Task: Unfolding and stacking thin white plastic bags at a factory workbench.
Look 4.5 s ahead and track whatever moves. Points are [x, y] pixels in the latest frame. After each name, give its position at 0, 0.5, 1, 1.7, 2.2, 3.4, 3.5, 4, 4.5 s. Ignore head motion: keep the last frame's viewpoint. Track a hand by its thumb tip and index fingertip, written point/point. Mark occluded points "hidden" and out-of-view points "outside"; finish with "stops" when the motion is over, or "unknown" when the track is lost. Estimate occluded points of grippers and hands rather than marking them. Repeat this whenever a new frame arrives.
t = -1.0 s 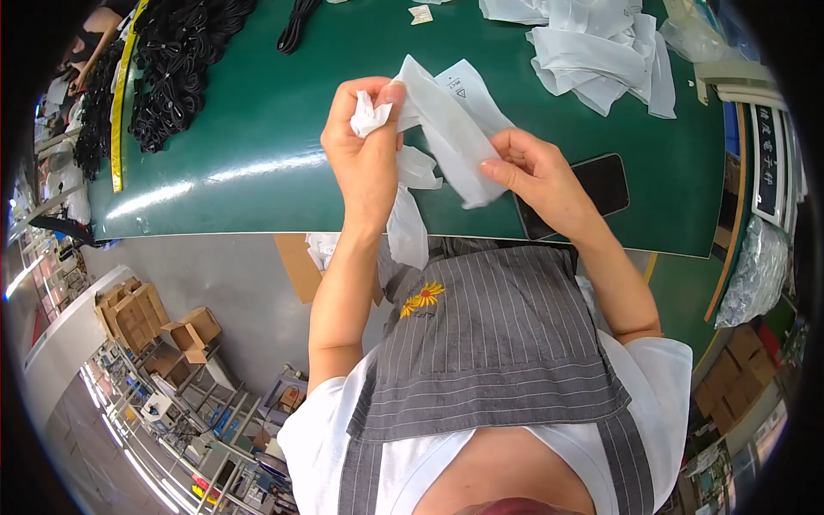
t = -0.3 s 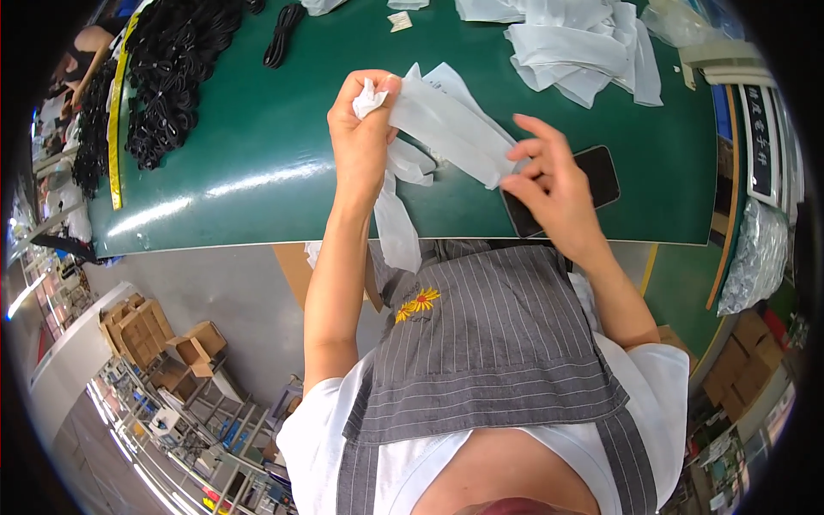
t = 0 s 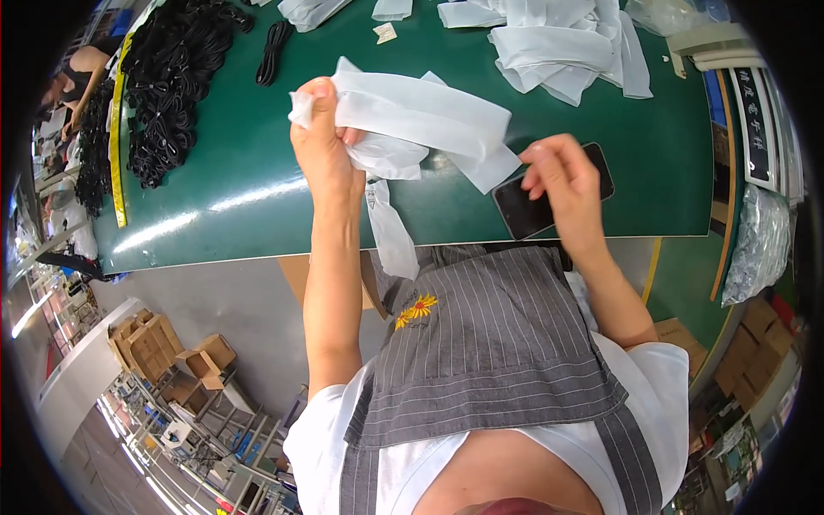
thin white plastic bag: [422, 112] [425, 99] [436, 105] [443, 125] [434, 108] stops
thin white plastic bag: [390, 232] [390, 232] [390, 232] [390, 232] [388, 245] [444, 198] [441, 192] [443, 149] [436, 117]
thin white plastic bag: [379, 153] [393, 159] [383, 147] [356, 212] [364, 222] [376, 169] [382, 221] [388, 170] [392, 170]
left hand: [324, 83]/[334, 88] [309, 106]/[326, 107] [346, 77]/[352, 81] [365, 204]/[351, 182] [382, 200]/[379, 193] [404, 151]/[404, 146] [398, 144]/[399, 143] [384, 92]/[385, 97] [345, 101]/[350, 107]
right hand: [535, 152]/[530, 148] [476, 128]/[486, 104] [542, 157]/[532, 161] [447, 179]/[460, 164] [398, 195]/[404, 183] [435, 143]/[439, 143] [435, 152]/[443, 149] [499, 173]/[491, 174] [495, 170]/[509, 148]

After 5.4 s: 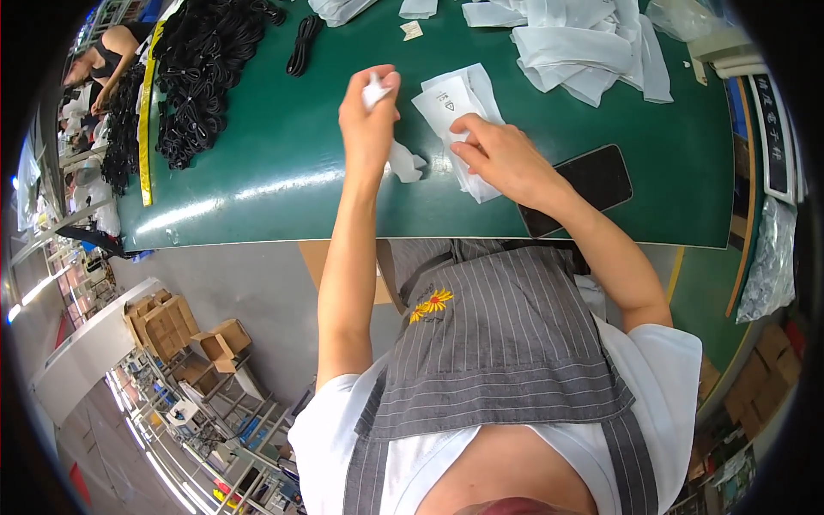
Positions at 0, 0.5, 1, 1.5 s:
thin white plastic bag: [453, 126] [476, 164] stops
thin white plastic bag: [398, 154] [428, 143] [444, 177] [425, 138]
left hand: [401, 84]/[398, 75] [449, 157]/[417, 112] [403, 108]/[416, 109] [364, 88]/[372, 94]
right hand: [455, 145]/[460, 138] [461, 97]/[464, 95] [461, 115]/[470, 118] [446, 165]/[444, 159]

